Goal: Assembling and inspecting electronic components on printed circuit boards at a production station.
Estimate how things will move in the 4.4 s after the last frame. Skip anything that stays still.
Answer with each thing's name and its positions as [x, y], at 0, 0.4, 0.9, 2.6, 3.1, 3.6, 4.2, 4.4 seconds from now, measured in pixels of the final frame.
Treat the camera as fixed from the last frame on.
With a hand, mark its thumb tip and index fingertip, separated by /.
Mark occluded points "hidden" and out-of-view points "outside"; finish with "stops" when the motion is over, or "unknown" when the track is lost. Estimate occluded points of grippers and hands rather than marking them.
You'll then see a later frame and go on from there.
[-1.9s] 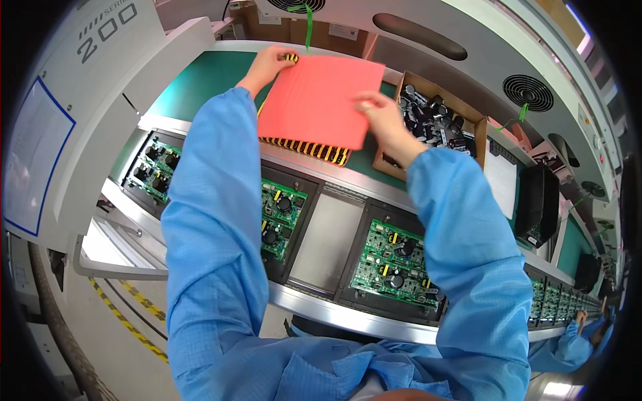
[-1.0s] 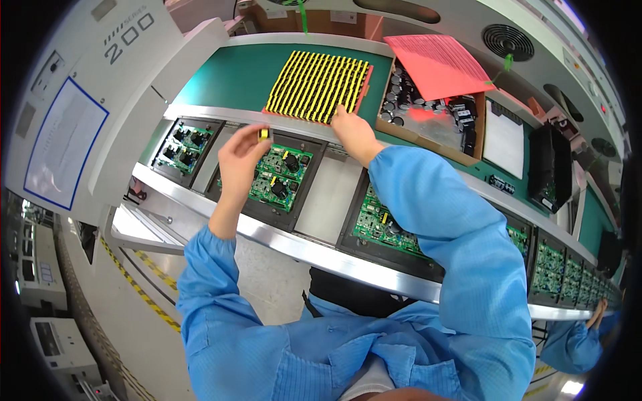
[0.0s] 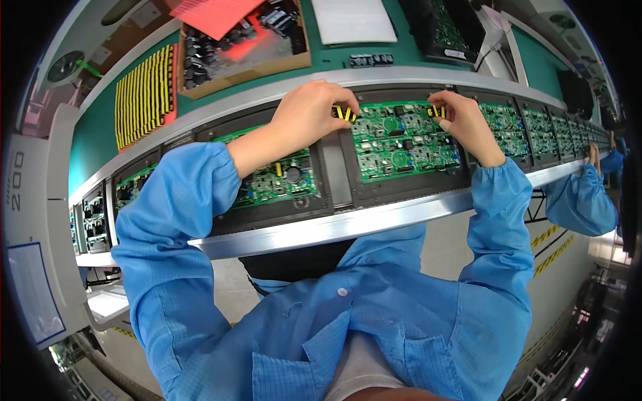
pink foam sheet: [216, 11] [216, 11] [216, 11] outside outside hidden hidden hidden
small yellow and black transformer: [350, 115] [371, 116] [375, 115] stops
small yellow and black transformer: [339, 112] hidden hidden [389, 150] stops
small yellow and black transformer: [441, 111] [437, 112] [435, 112] [440, 146] stops
large black capacitor: hidden hidden hidden hidden hidden [267, 26] [373, 90] [398, 113]
large black capacitor: hidden hidden hidden hidden hidden hidden outside [433, 54]
left hand: [348, 126]/[352, 111] [367, 124]/[372, 112] [369, 124]/[375, 111] [230, 36]/outside outside [258, 34]/[272, 21] [369, 105]/[376, 85] [391, 125]/[403, 109]
right hand: [437, 119]/[432, 101] [431, 119]/[426, 103] [429, 116]/[425, 101] [441, 157]/[443, 143] [451, 137]/[451, 132] [323, 36]/[315, 23] outside [436, 64]/[429, 44]

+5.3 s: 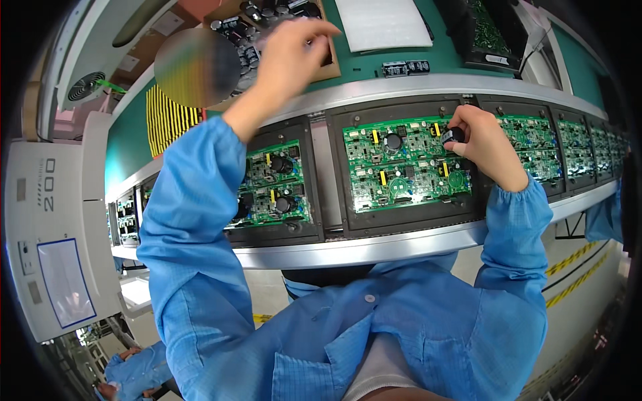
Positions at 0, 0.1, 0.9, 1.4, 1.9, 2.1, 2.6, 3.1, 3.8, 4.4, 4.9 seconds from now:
large black capacitor: hidden [298, 23] [302, 21] [372, 150] [374, 166] [392, 180] [391, 185] [398, 185] [400, 184] [394, 188] [396, 181]
large black capacitor: hidden hidden hidden [444, 122] [445, 163] [461, 171] [459, 178] stops
left hand: [325, 42]/[333, 32] [303, 29]/[304, 9] [305, 27]/[297, 20] [391, 169]/[393, 142] [392, 177]/[387, 163] [398, 198]/[397, 172] [387, 198]/[399, 177] [390, 197]/[404, 176] [391, 197]/[405, 176] [384, 198]/[402, 178] [389, 194]/[401, 173]
right hand: [452, 146]/[457, 125] [451, 145]/[454, 123] [452, 113]/[448, 93] [434, 139]/[430, 113] [454, 178]/[442, 153] [472, 184]/[458, 162] [466, 191]/[458, 172] [464, 191]/[456, 173] [468, 192]/[459, 169] [497, 141]/[495, 123] [569, 126]/[567, 117]

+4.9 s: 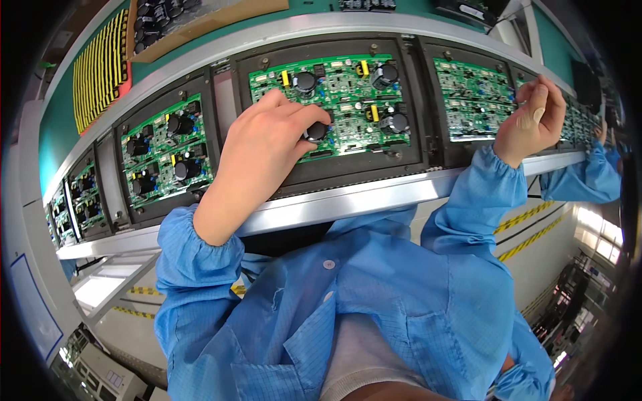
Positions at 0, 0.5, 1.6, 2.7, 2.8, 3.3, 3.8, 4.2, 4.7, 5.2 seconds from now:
left hand: [307, 146]/[320, 120] [309, 142]/[324, 126] [442, 66]/[450, 55] outside outside [460, 100]/[460, 99] [449, 105]/[457, 109] [449, 107]/[453, 109] [450, 110]/[451, 110] [454, 109]/[456, 111]
right hand: [539, 82]/[537, 73] outside outside [505, 119]/[507, 113] stops

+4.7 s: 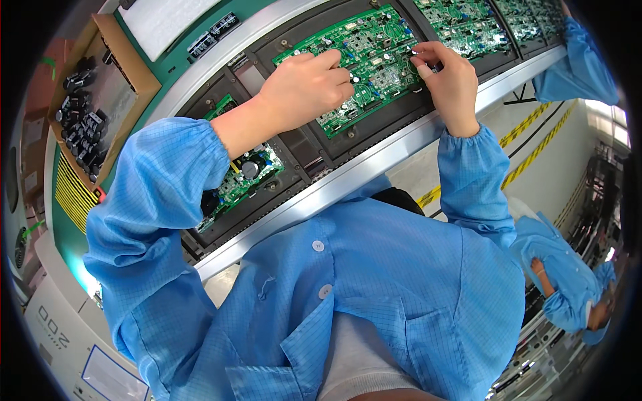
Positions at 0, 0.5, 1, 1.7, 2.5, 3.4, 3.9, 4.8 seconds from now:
small black block component: hidden hidden hidden hidden outside [348, 33] hidden hidden
left hand: [331, 94]/[331, 94] [338, 89]/[338, 90] [304, 73]/[319, 67] [166, 97]/[157, 61] outside outside [358, 73]/[364, 64] [345, 71]/[356, 69]
right hand: [417, 61]/[418, 48] [418, 60]/[419, 47] [418, 61]/[419, 48] [419, 57]/[425, 49] outside [352, 39]/[340, 26] [349, 32]/[343, 26] [401, 14]/[392, 2]

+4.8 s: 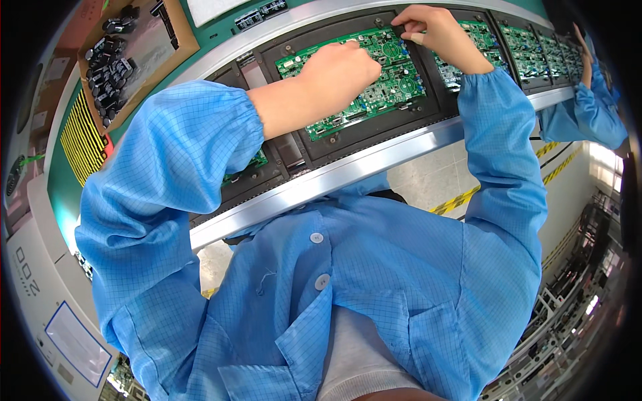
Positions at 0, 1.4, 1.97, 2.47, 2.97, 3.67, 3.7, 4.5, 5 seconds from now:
small yellow and black transformer: hidden hidden hidden hidden hidden [98, 163] [96, 160] [300, 58] [306, 62]
small yellow and black transformer: hidden hidden hidden hidden hidden [175, 12] outside [372, 37] [368, 36]
small yellow and black transformer: hidden hidden hidden hidden hidden [180, 7] outside [388, 36] [384, 38]
left hand: [345, 80]/[355, 80] [408, 69]/[408, 70] [386, 77]/[383, 72] [104, 159]/[99, 150] [116, 135]/[114, 134] [105, 156]/[96, 150] [101, 156]/[93, 151] [302, 65]/[306, 52] [301, 68]/[302, 57]
right hand: [408, 35]/[401, 22] [402, 34]/[395, 31] [419, 27]/[402, 12] [126, 143]/[115, 141] [120, 126]/[115, 124] [203, 15]/[177, 5] outside [382, 42]/[371, 26] [378, 41]/[367, 27]

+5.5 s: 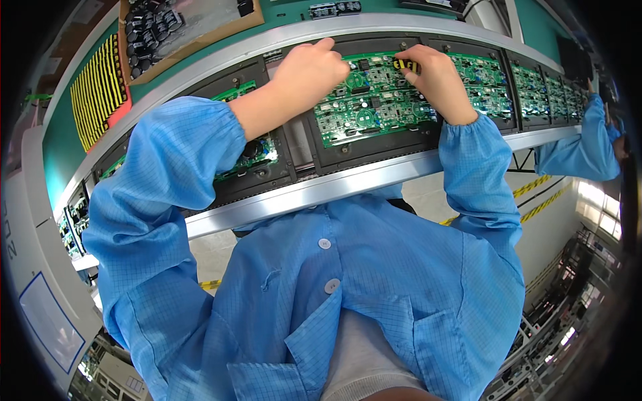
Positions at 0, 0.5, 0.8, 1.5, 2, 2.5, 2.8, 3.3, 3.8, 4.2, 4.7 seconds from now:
small yellow and black transformer: [334, 85] [339, 93] [346, 109] [351, 113] [349, 110] [349, 112] [349, 112] [349, 112] hidden hidden hidden
small yellow and black transformer: [412, 66] [411, 66] [408, 66] [411, 101] [410, 101] [410, 102] [410, 102] [410, 102] hidden hidden hidden
large black capacitor: hidden hidden hidden hidden hidden hidden hidden hidden hidden outside [311, 127]
left hand: [324, 77]/[328, 75] [346, 108]/[348, 95] [341, 117]/[351, 108] [344, 118]/[352, 111] [326, 117]/[339, 108] [213, 101]/[217, 90] [180, 128]/[184, 116] [163, 135]/[165, 126] [171, 122]/[173, 115] [170, 125]/[170, 116] [325, 145]/[308, 103]
right hand: [405, 69]/[398, 53] [402, 67]/[396, 52] [402, 69]/[395, 54] [412, 108]/[410, 91] [412, 106]/[412, 94] [373, 10]/outside outside outside outside outside [312, 143]/[300, 129]

